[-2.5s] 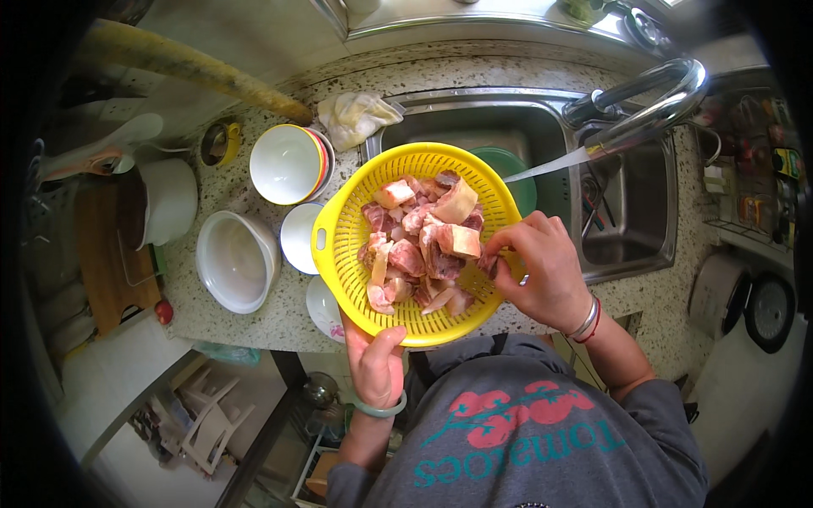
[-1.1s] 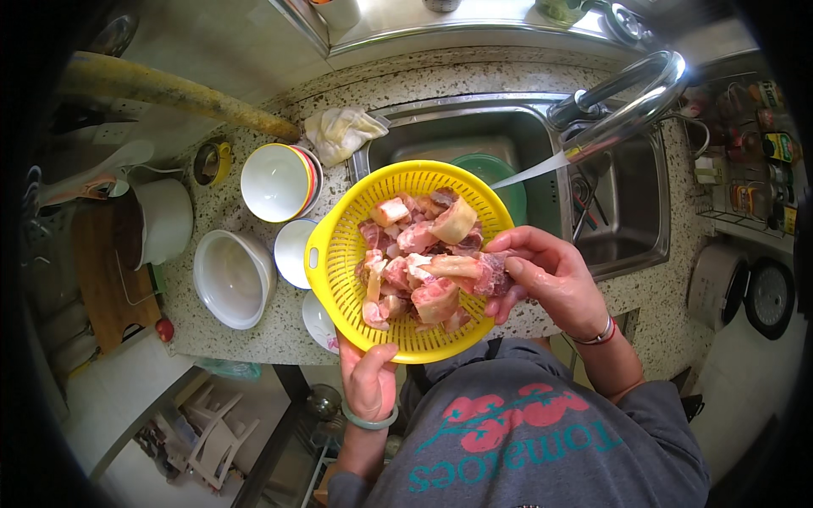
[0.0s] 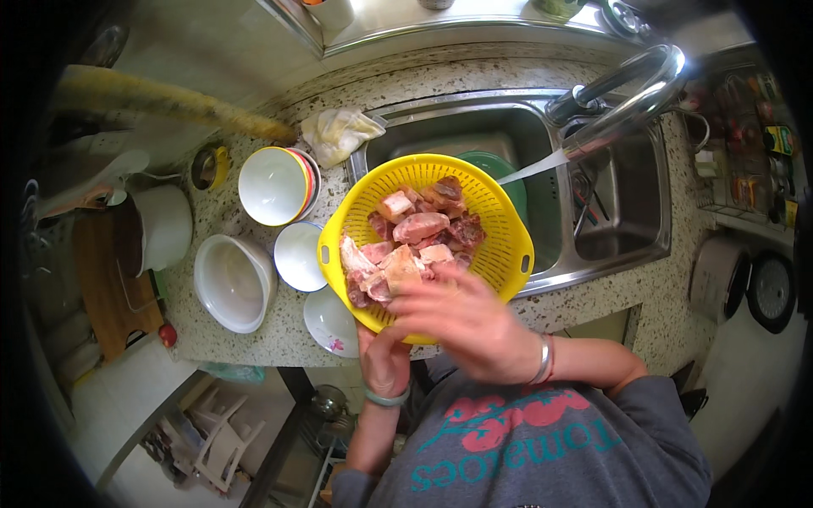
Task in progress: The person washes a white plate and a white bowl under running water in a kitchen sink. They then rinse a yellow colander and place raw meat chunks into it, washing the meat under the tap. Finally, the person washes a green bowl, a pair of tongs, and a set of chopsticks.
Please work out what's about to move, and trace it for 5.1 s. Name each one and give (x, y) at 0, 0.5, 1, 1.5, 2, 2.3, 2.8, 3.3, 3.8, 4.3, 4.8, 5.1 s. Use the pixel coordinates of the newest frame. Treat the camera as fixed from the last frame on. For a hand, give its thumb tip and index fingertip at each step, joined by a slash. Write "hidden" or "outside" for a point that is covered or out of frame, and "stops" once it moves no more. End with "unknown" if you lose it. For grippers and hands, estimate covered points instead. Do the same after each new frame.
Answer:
yellow plastic colander: (426, 248) (444, 252) (448, 250) (455, 253) (447, 250) (450, 253) (444, 254) (432, 252) (440, 255) (453, 257) (439, 256) (442, 254)
pile of raw meat chunks: (413, 241) (420, 253) (432, 255) (437, 258) (431, 252) (436, 256) (430, 255) (422, 252) (433, 244) (447, 240) (435, 248) (436, 245)
left hand: (400, 327)/(371, 282) (414, 329)/(386, 279) (421, 325)/(395, 275) (421, 327)/(396, 274) (414, 324)/(387, 268) (417, 328)/(394, 273) (414, 332)/(386, 278) (407, 330)/(376, 277) (413, 331)/(386, 279) (422, 335)/(387, 272) (413, 333)/(381, 274) (414, 333)/(384, 274)
right hand: (440, 335)/(412, 312) (458, 275)/(437, 240) (465, 264)/(477, 252) (469, 272)/(477, 251) (471, 271)/(463, 263) (487, 267)/(477, 276) (471, 282)/(461, 262) (483, 294)/(476, 279) (444, 326)/(447, 312) (435, 293)/(423, 278) (467, 280)/(469, 262) (468, 283)/(464, 268)

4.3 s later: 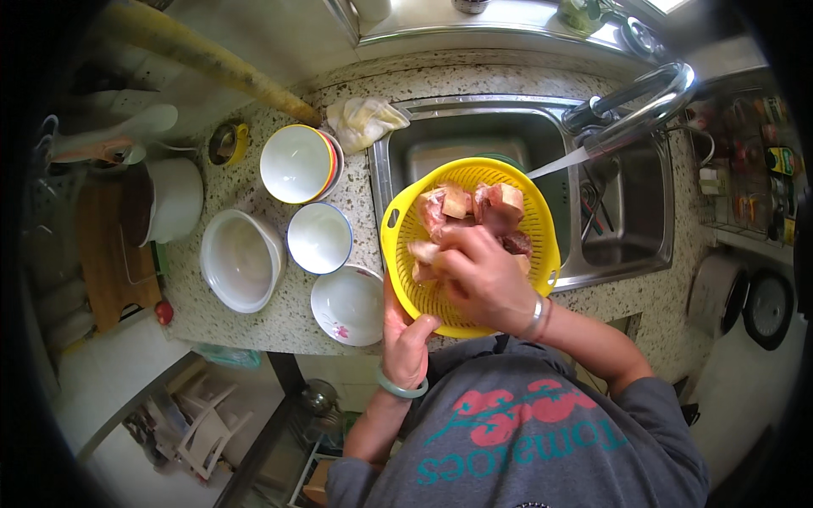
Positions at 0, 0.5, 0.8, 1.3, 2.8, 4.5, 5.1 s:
yellow plastic colander: (471, 246) (458, 243) (461, 242) (455, 241) (462, 245) (455, 253) (454, 251)
pile of raw meat chunks: (467, 229) (455, 236) (456, 233) (455, 242) (455, 260) (450, 270) (449, 268)
left hand: (436, 320)/(404, 257) (428, 317)/(399, 258) (429, 318)/(402, 258) (428, 316)/(401, 259) (425, 326)/(395, 259) (417, 329)/(394, 266) (416, 331)/(394, 267)
right hand: (452, 279)/(443, 262) (486, 266)/(488, 250) (487, 269)/(485, 254) (479, 237)/(483, 185) (508, 254)/(492, 221) (519, 222)/(468, 226) (517, 229)/(478, 234)

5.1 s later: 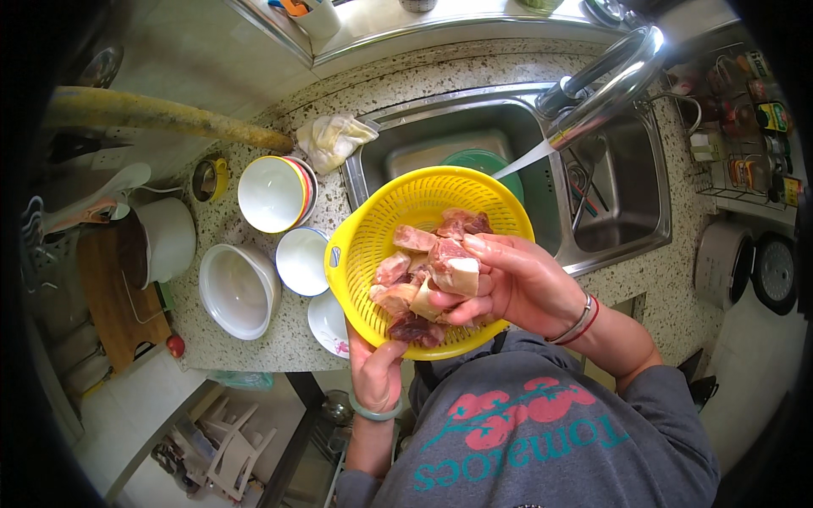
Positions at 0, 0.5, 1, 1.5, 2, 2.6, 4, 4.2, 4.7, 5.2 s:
yellow plastic colander: (432, 262) (425, 271) (426, 269) (434, 269) (419, 267) (424, 268) (419, 271) (417, 270) (400, 259) (373, 269)
pile of raw meat chunks: (429, 279) (439, 288) (438, 287) (423, 294) (424, 294) (423, 294) (423, 294) (423, 285) (400, 259) (378, 269)
raw meat chunk with white fat: (455, 268) (509, 482) (507, 477) hidden hidden hidden hidden hidden hidden hidden
raw meat chunk with pale skin: (415, 239) (405, 250) (411, 248) (425, 246) (427, 244) (434, 265) (441, 245) (415, 226) (365, 211) (343, 220)
left hand: (402, 345)/(375, 285) (389, 366)/(368, 308) (390, 366)/(367, 305) (405, 363)/(387, 297) (398, 364)/(374, 293) (396, 367)/(369, 297) (393, 366)/(368, 298) (392, 361)/(369, 299) (389, 342)/(366, 295) (370, 357)/(344, 309)
right hand: (480, 241)/(442, 250) (563, 487)/(452, 449) (582, 484)/(463, 450) (446, 259)/(425, 225) (464, 251)/(424, 220) (460, 272)/(423, 247) (453, 276)/(420, 227) (465, 255)/(448, 216) (521, 135)/(506, 145) (494, 128)/(490, 147)

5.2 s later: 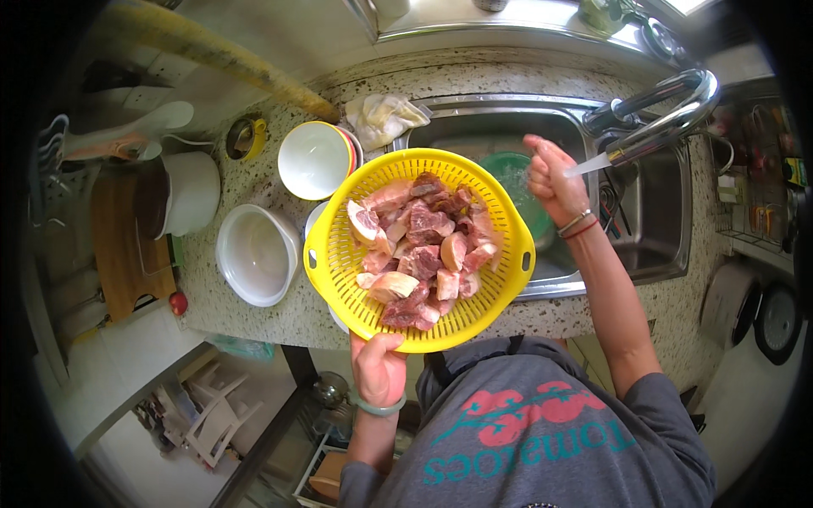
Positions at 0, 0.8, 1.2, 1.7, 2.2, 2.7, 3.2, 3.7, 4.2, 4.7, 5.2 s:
yellow plastic colander: (419, 249) (243, 267) (244, 259) stops
pile of raw meat chunks: (422, 250) (248, 264) (251, 256) stops
translucent green plastic bowl: (514, 194) (514, 194) (514, 194) (514, 194) (508, 202) (516, 214) (490, 196) (508, 212) (486, 214) (480, 208) (487, 201)
left hand: (394, 339)/(373, 287) (265, 313)/(259, 289) (255, 297)/(250, 283) (233, 302)/(225, 304) (493, 223)/(466, 210) (483, 230)/(478, 227) (458, 207)/(441, 173) (488, 243)/(469, 209) (461, 243)/(441, 195) (454, 240)/(431, 199) (470, 230)/(444, 183)
right hand: (545, 134)/(539, 152) (558, 146)/(546, 153) (561, 140)/(555, 153) (547, 125)/(549, 150) (538, 210)/(555, 198) (551, 219)/(555, 202) (529, 207)/(532, 193) (556, 206)/(548, 181) (490, 257)/(484, 252) (489, 248)/(485, 240) (482, 237)/(469, 233)

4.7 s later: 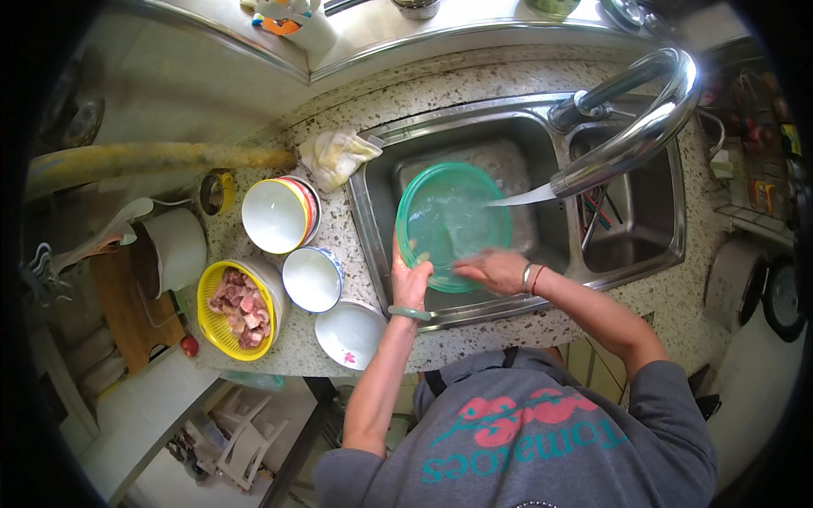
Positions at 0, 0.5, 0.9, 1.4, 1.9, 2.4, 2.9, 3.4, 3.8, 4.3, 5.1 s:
translucent green plastic bowl: (453, 226) (458, 220) (490, 196) (484, 234) (462, 214) (503, 218) (488, 265) (590, 263) (682, 275) (691, 280) (691, 280)
slotted metal spatula: hidden hidden hidden hidden hidden hidden (621, 196) (621, 196) (621, 196) (613, 202) (530, 256)
left hand: (428, 265)/(401, 225) (442, 253)/(410, 210) (495, 235)/(492, 196) (450, 185)/(480, 194) (426, 227)/(419, 217) (459, 229)/(466, 228) (468, 286)/(437, 233) (538, 283)/(522, 243) (581, 243)/(585, 240) (476, 190)/(491, 189) (481, 194)/(471, 180)
right hand: (465, 267)/(464, 256) (453, 261)/(444, 253) (502, 202)/(490, 198) (508, 226)/(494, 223) (466, 278)/(457, 270) (541, 242)/(564, 196) (508, 262)/(498, 275) (610, 287)/(626, 252) (664, 310)/(666, 308) (588, 221)/(587, 221) (543, 320)/(546, 315)

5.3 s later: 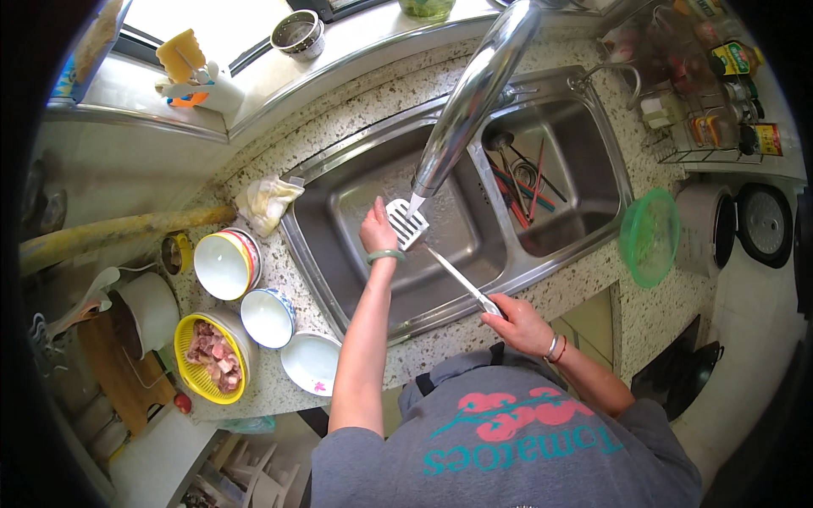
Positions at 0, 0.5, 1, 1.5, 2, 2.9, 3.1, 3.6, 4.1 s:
slotted metal spatula: (442, 260) (439, 263) (431, 264) (420, 236) (436, 254) (434, 282) (444, 295) (498, 278) (704, 329)
left hand: (395, 204)/(385, 209) (356, 196)/(380, 201) (380, 198)/(383, 202) (459, 251)/(462, 240) (431, 228)/(451, 230) (399, 228)/(418, 234) (398, 243)/(405, 252) (399, 231)/(416, 222) (573, 206)/(566, 188)
right hand: (485, 318)/(491, 314) (484, 311)/(480, 310) (472, 312)/(487, 308) (456, 288)/(469, 288) (457, 269)/(449, 289) (453, 314)/(460, 330) (471, 325)/(482, 329) (504, 328)/(509, 325) (663, 336)/(658, 336)

